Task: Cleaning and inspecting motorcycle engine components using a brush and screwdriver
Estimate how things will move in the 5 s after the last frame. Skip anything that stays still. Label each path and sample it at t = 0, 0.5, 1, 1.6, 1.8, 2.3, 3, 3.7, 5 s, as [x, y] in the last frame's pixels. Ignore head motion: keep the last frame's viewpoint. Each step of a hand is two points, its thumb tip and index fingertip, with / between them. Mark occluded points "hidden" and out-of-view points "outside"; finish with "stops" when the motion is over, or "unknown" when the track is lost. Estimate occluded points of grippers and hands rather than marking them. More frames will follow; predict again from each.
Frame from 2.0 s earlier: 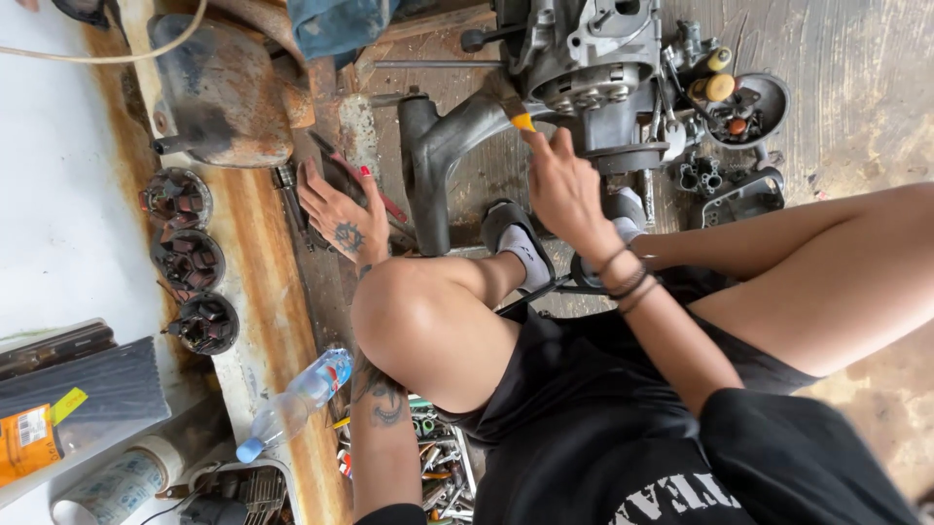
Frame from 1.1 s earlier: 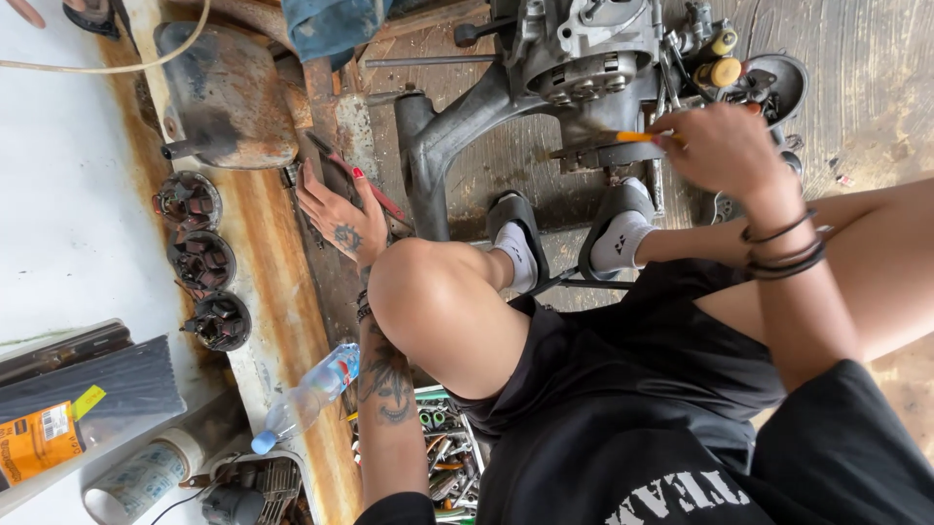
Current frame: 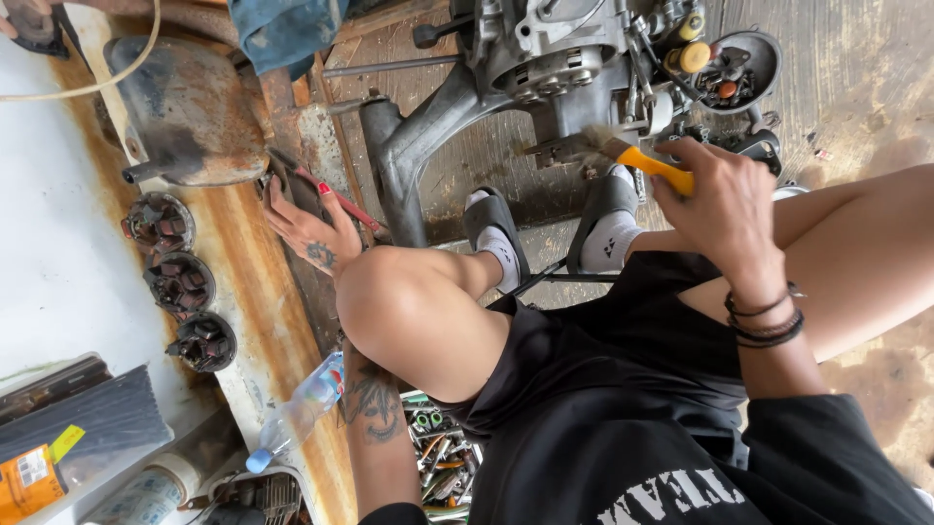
yellow-handled paintbrush: [633, 156] [592, 149] [576, 145] [557, 168] [555, 158] [567, 156] [560, 164] [605, 145] [571, 123]
left hand: [319, 185]/[275, 177] [249, 35]/[242, 8] unknown
right hand: [657, 177]/[662, 157] [619, 182]/[617, 164] [588, 194]/[592, 171] [576, 210]/[570, 184] [576, 201]/[568, 175] [586, 204]/[579, 176] [577, 206]/[567, 180] [610, 194]/[609, 169] [557, 192]/[564, 189]

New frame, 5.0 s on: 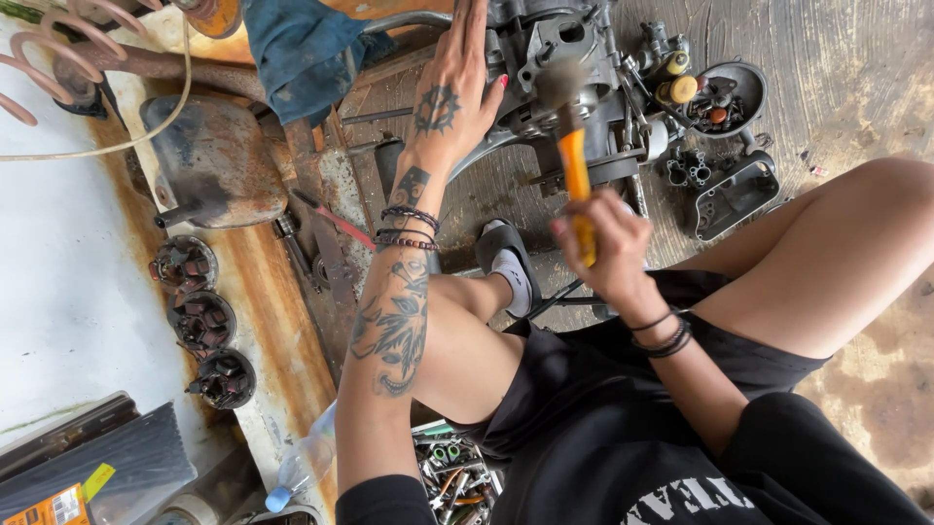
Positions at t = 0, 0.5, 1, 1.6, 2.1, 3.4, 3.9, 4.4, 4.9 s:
yellow-handled paintbrush: [572, 153] [565, 155] [672, 141] [625, 154] [571, 193] [643, 161] [614, 169] [567, 187] [528, 185]
left hand: [500, 71]/outside [481, 60]/outside [485, 67]/outside [482, 64]/outside [484, 72]/[461, 5] [486, 69]/[460, 3] [488, 74]/[462, 10] stops
right hand: [563, 217]/[569, 214] [593, 202]/[580, 181] [686, 176]/[672, 157] [652, 195]/[629, 185] [602, 229]/[589, 215] [669, 215]/[650, 197] [655, 205]/[637, 189] [593, 228]/[576, 219] [549, 223]/[538, 207]

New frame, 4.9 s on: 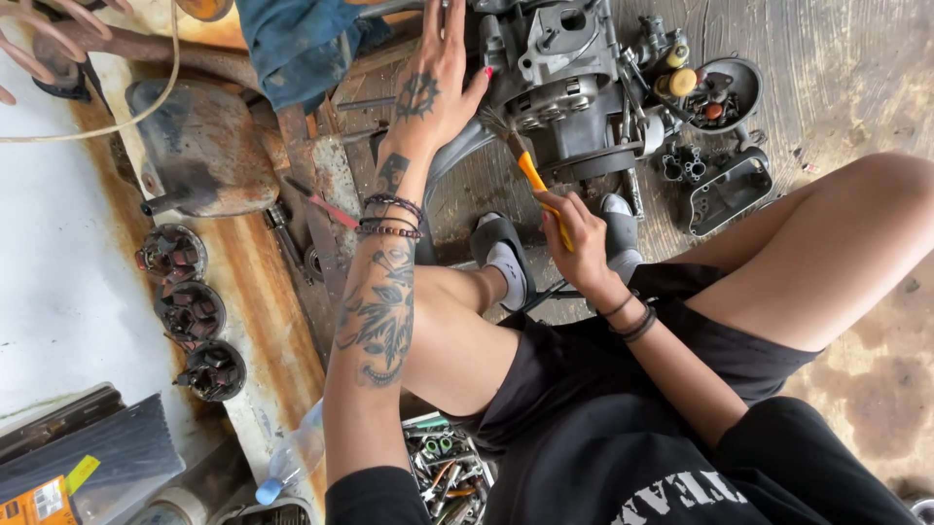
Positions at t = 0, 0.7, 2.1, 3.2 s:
yellow-handled paintbrush: [530, 171] [542, 169] [631, 147] [677, 60]
right hand: [550, 210]/[539, 194] [557, 200]/[550, 192] [655, 196]/[641, 187] [719, 55]/[702, 47]

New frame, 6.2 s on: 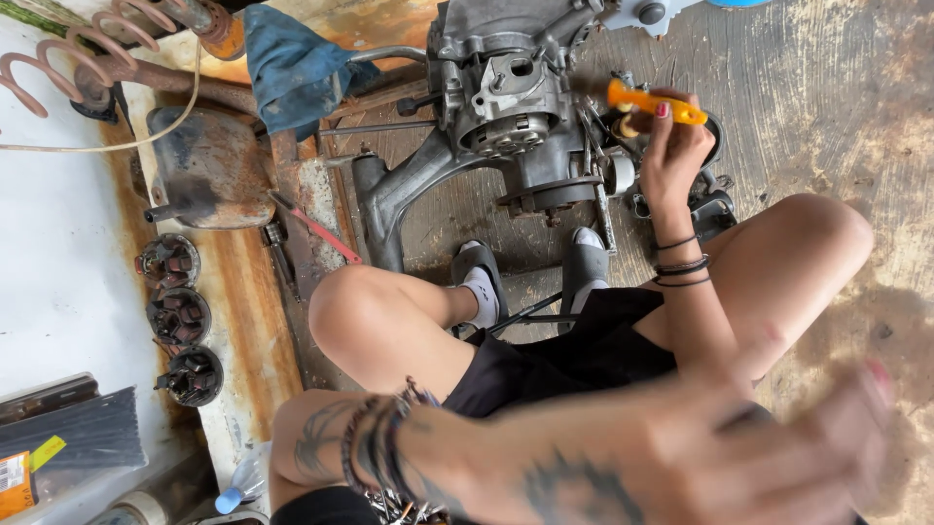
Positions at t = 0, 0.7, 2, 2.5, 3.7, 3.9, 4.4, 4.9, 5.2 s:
yellow-handled paintbrush: [639, 101] [581, 152] [515, 171] [363, 42] [308, 192] stops
oblong gray metal carburetor box: [712, 216] [712, 216] [712, 216] [712, 216] [712, 216] [712, 216] [694, 236] [700, 244] [762, 182]
left hand: [786, 469]/[862, 433] [457, 71]/[461, 38] [475, 179]/[468, 133] [364, 55]/[366, 34] [315, 102]/[335, 63] [422, 51]/[439, 12] [486, 44]/[470, 7] outside outside
right hand: [666, 102]/[653, 92] [598, 148]/[591, 147] [551, 176]/[534, 163] [637, 137]/[631, 118] outside [815, 255]/[814, 251] [665, 261]/[677, 269] [680, 279]/[677, 273] [755, 230]/[756, 245]

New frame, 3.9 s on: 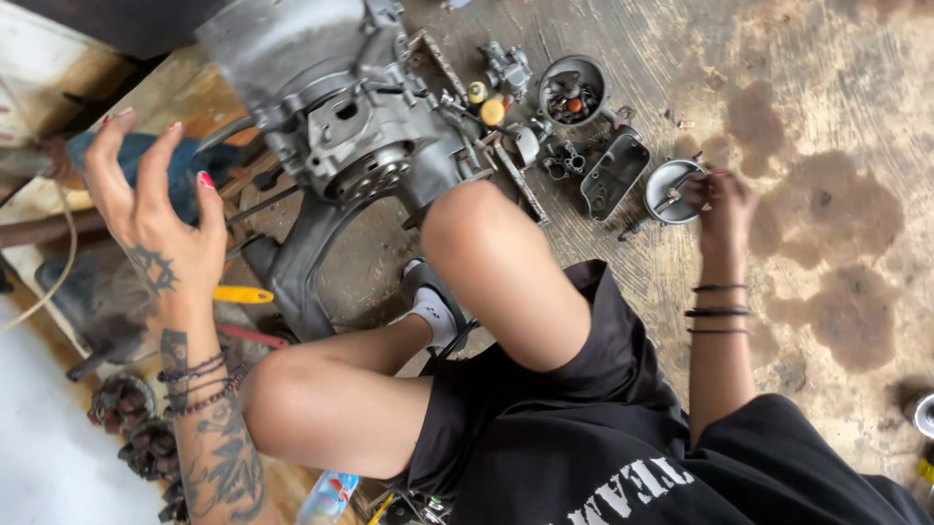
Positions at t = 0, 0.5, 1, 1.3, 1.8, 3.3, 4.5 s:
oblong gray metal carburetor box: [614, 174] [614, 179] [620, 187] [637, 125] [312, 79] [329, 139] [304, 146]
left hand: [188, 170]/[182, 128] [255, 133]/[226, 100] [225, 91]/[196, 66] [158, 38]/outside [219, 120]/[149, 58] [198, 138]/[187, 113] [248, 125]/[190, 95]
right hand: [706, 174]/[703, 170] [596, 211]/[611, 213] [615, 224]/[611, 218] [649, 166]/[655, 180] [371, 27]/[390, 35] [357, 41]/[327, 29] [326, 47]/[313, 15]

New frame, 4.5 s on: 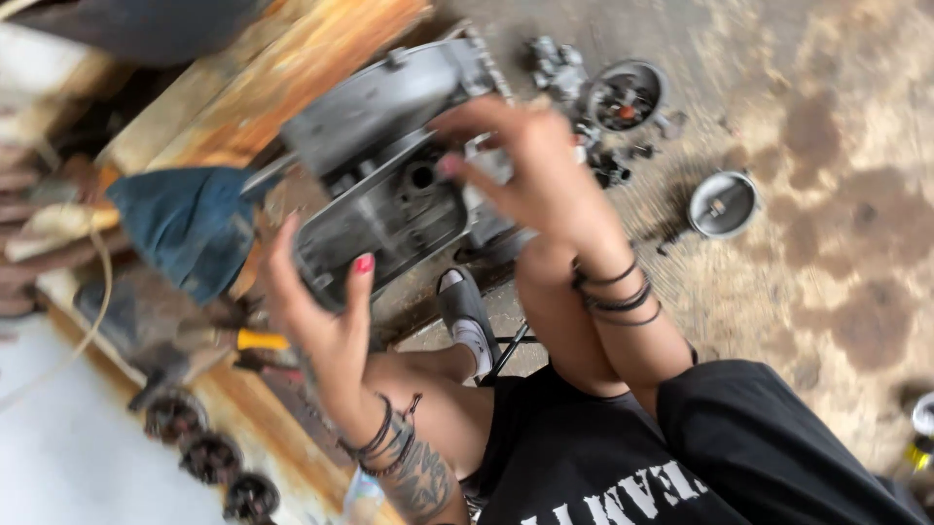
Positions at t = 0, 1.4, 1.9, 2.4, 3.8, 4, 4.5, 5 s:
round metal cover holding small parts: [625, 96] [625, 96] [625, 96] [625, 96] [659, 120] [664, 147] [538, 338] [482, 374]
small dark flat plate: hidden [614, 84] [661, 174] [699, 227] [712, 211] stops
right hand: [444, 168]/[433, 137] [617, 125]/[609, 102] [666, 181]/[668, 163] [712, 220]/[711, 209] [687, 152]/[703, 141] [696, 179]/[710, 148] [600, 346]/[599, 301] [539, 388]/[554, 360]

